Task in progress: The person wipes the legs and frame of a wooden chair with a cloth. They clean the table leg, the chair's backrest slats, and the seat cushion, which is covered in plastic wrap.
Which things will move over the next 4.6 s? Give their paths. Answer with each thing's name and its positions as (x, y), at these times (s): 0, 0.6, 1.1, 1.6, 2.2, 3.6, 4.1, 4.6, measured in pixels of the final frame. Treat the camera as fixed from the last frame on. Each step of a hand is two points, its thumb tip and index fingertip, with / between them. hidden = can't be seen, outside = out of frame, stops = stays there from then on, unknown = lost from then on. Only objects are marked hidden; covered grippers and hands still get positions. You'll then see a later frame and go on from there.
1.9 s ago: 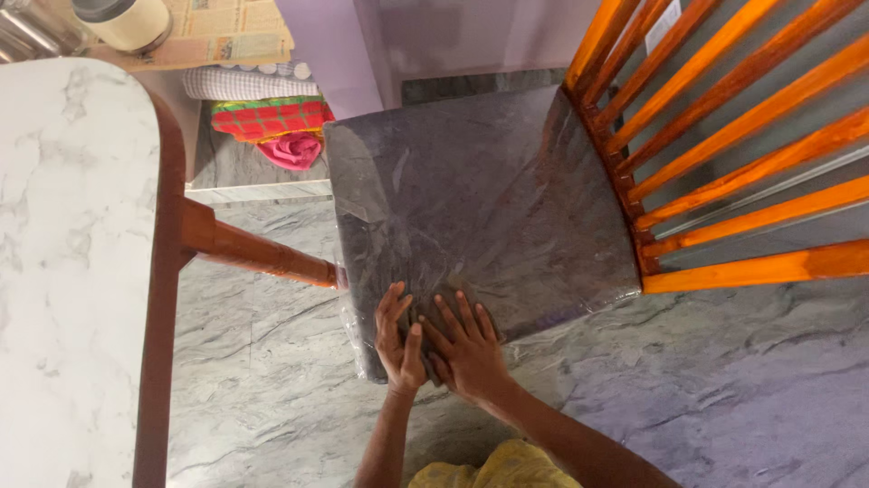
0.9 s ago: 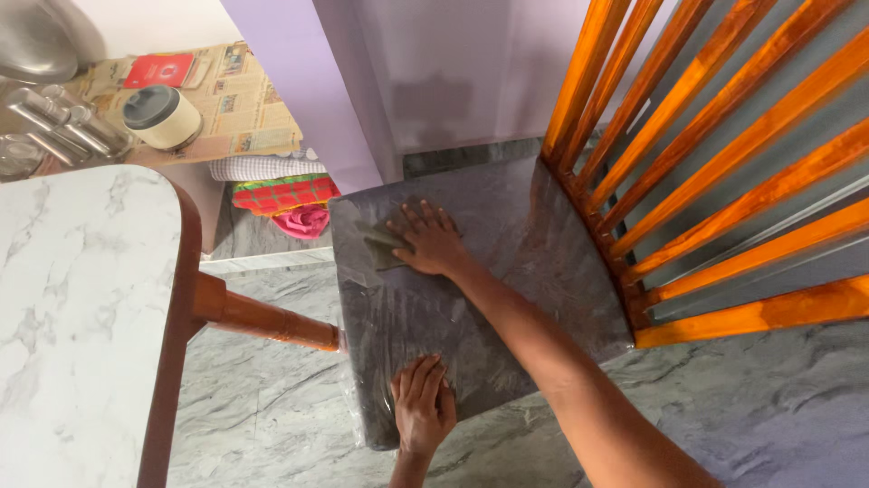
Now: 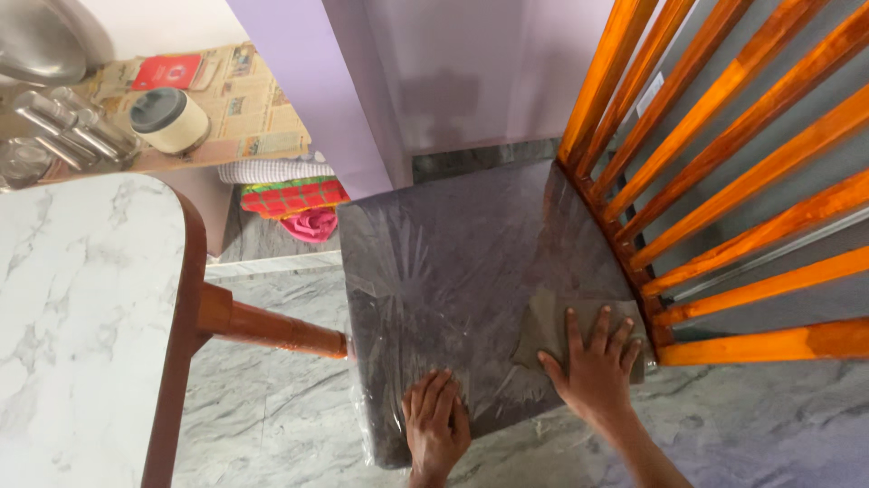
grey cleaning cloth: (577, 335) (362, 235) (494, 194) (578, 334) outside hidden hidden (581, 341)
left hand: (453, 394)/(454, 382) (451, 394)/(452, 378) (446, 393)/(447, 377) (441, 383)/(440, 371) (438, 384)/(436, 372) (423, 342)/(409, 304) (414, 330)/(399, 284) (464, 409)/(426, 325)
right hand: (546, 357)/(573, 318) (355, 261)/(358, 218) (482, 210)/(497, 176) (587, 351)/(589, 314) outside (507, 287)/(501, 245) (503, 296)/(501, 249) (582, 399)/(558, 329)

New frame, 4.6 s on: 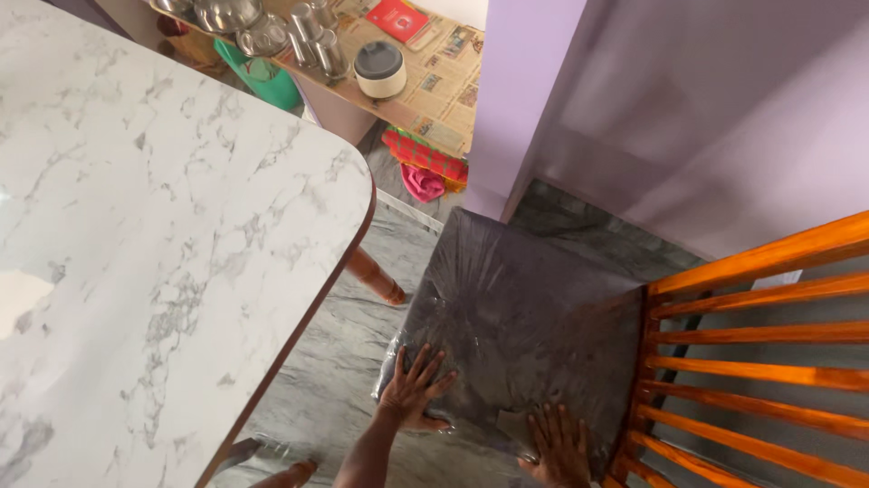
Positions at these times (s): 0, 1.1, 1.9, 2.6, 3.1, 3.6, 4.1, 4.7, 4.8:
grey cleaning cloth: (540, 431) outside outside outside outside outside outside hidden hidden
wooden chair with plastic-wrapped seat: (611, 373) (599, 372) (598, 418) outside stops
left hand: (449, 428)/(456, 369) (392, 384)/(372, 381) (377, 415)/(356, 416) outside outside outside outside unknown
right hand: (519, 464)/(532, 414) outside outside outside outside outside outside unknown

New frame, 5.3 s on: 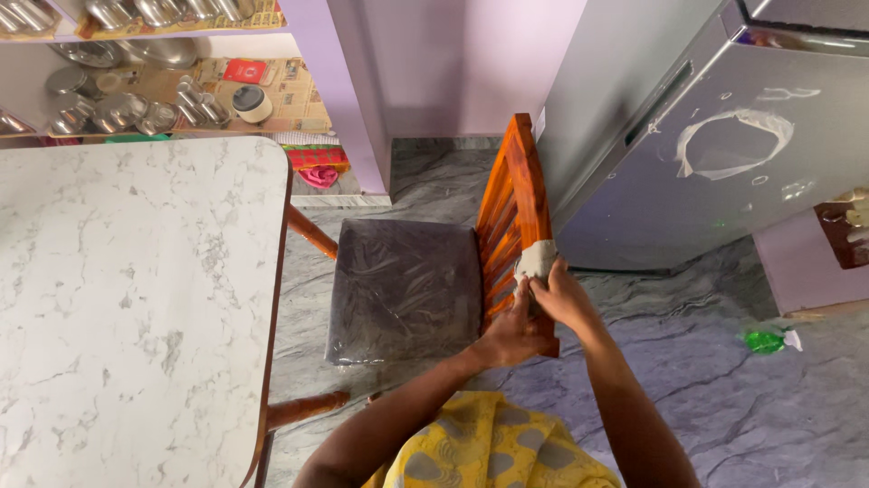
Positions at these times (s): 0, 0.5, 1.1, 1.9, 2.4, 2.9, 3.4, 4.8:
grey cleaning cloth: (538, 260) (514, 192) (511, 160) (539, 222) (516, 250) (529, 228) (519, 154) (573, 124)
left hand: (549, 336)/(520, 276) (549, 253)/(522, 203) (541, 206)/(517, 173) (525, 286)/(529, 269) (519, 305)/(516, 298) (537, 288)/(527, 272) (555, 200)/(515, 177) (626, 192)/(580, 179)
right hand: (532, 278)/(560, 265) (514, 202)/(534, 187) (510, 167)/(529, 161) (536, 228)/(563, 216) (514, 263)/(541, 250) (521, 236)/(558, 205) (518, 157)/(546, 130) (565, 144)/(565, 147)

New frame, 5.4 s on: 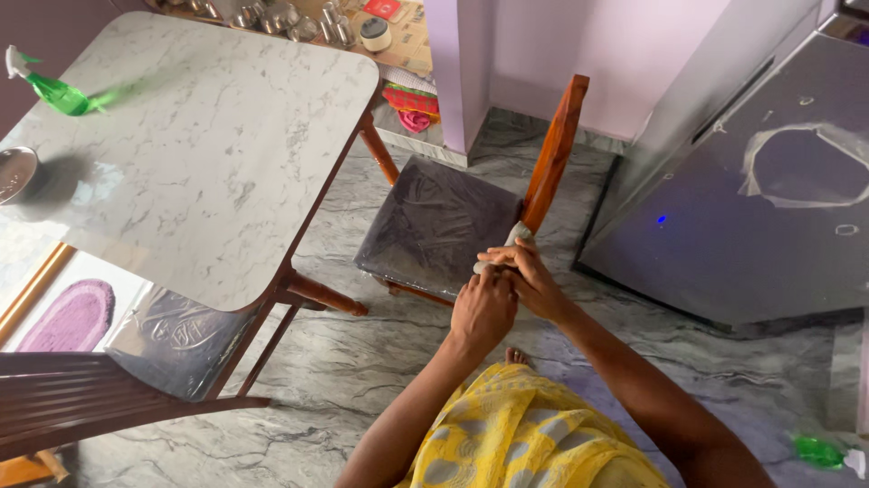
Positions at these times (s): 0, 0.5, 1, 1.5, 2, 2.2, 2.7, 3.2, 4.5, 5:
grey cleaning cloth: (505, 251) (525, 244) (565, 166) (558, 91) (556, 125) (540, 178) (540, 219) (565, 189) (503, 102) (459, 146)
wooden chair with plastic-wrapped seat: (496, 237) (496, 237) (496, 237) (496, 237) (496, 237) (496, 237) (496, 237) (496, 237) (438, 211) (412, 206)
left hand: (511, 293)/(503, 275) (518, 299)/(501, 256) (581, 201)/(551, 181) (582, 103)/(554, 110) (560, 134)/(544, 154) (549, 180)/(531, 212) (547, 257)/(553, 248) (555, 247)/(565, 203) (462, 196)/(438, 203) (412, 170)/(394, 179)
right hand: (506, 268)/(493, 260) (514, 249)/(511, 246) (567, 163)/(560, 168) (564, 89)/(563, 97) (539, 126)/(559, 135) (522, 178)/(549, 183) (564, 244)/(559, 238) (575, 218)/(546, 223) (496, 91)/(483, 90) (449, 140)/(452, 126)

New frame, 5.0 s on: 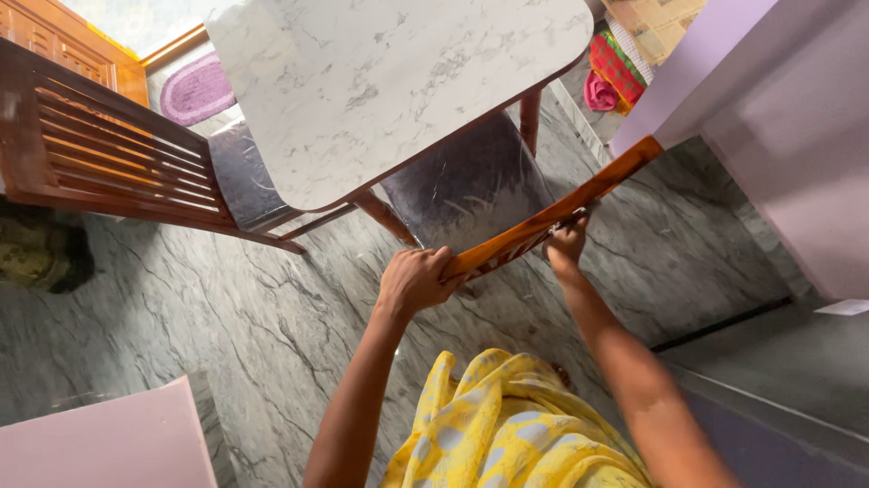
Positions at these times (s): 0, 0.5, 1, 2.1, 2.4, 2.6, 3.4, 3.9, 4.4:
grey cleaning cloth: (570, 224) (473, 301) (460, 291) (463, 283) (428, 313) (434, 322) (651, 215) (638, 211) (487, 313)
wooden chair with plastic-wrapped seat: (496, 217) (490, 245) (490, 256) stops
left hand: (464, 273)/(442, 267) (477, 297)/(449, 284) (415, 261)/(434, 256) (441, 321)/(429, 289) (401, 354)/(390, 330) (417, 358)/(395, 329) (634, 240)/(623, 201) (631, 228)/(619, 223) (479, 326)/(461, 296)
right hand: (566, 211)/(583, 197) (472, 310)/(478, 283) (422, 333)/(433, 296) (450, 312)/(445, 285) (431, 346)/(408, 327) (424, 352)/(400, 333) (658, 239)/(651, 206) (636, 192)/(628, 179) (473, 300)/(475, 281)

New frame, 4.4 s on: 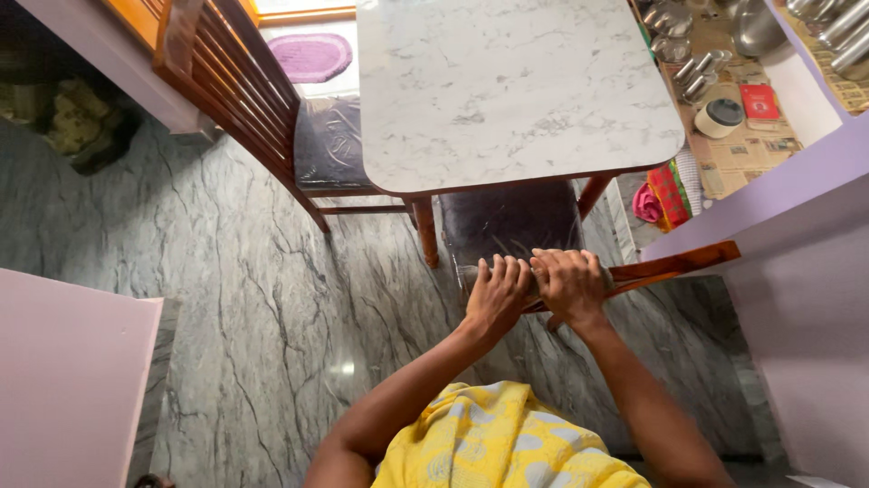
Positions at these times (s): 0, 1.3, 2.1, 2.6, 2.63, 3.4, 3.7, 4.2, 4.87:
grey cleaning cloth: (535, 279) (629, 263) (612, 267) (492, 277) (484, 277) (550, 279) (644, 266) (642, 261) (561, 286)
left hand: (519, 291)/(519, 260) (628, 296)/(613, 248) (597, 279)/(592, 252) (487, 304)/(474, 261) (484, 305)/(468, 262) (559, 313)/(546, 266) (626, 296)/(631, 250) (624, 273)/(619, 258) (542, 273)/(523, 250)
right hand: (535, 261)/(538, 252) (630, 240)/(635, 223) (614, 239)/(617, 229) (483, 256)/(492, 252) (474, 257)/(484, 251) (565, 268)/(574, 264) (665, 250)/(670, 240) (646, 264)/(657, 242) (585, 320)/(593, 304)

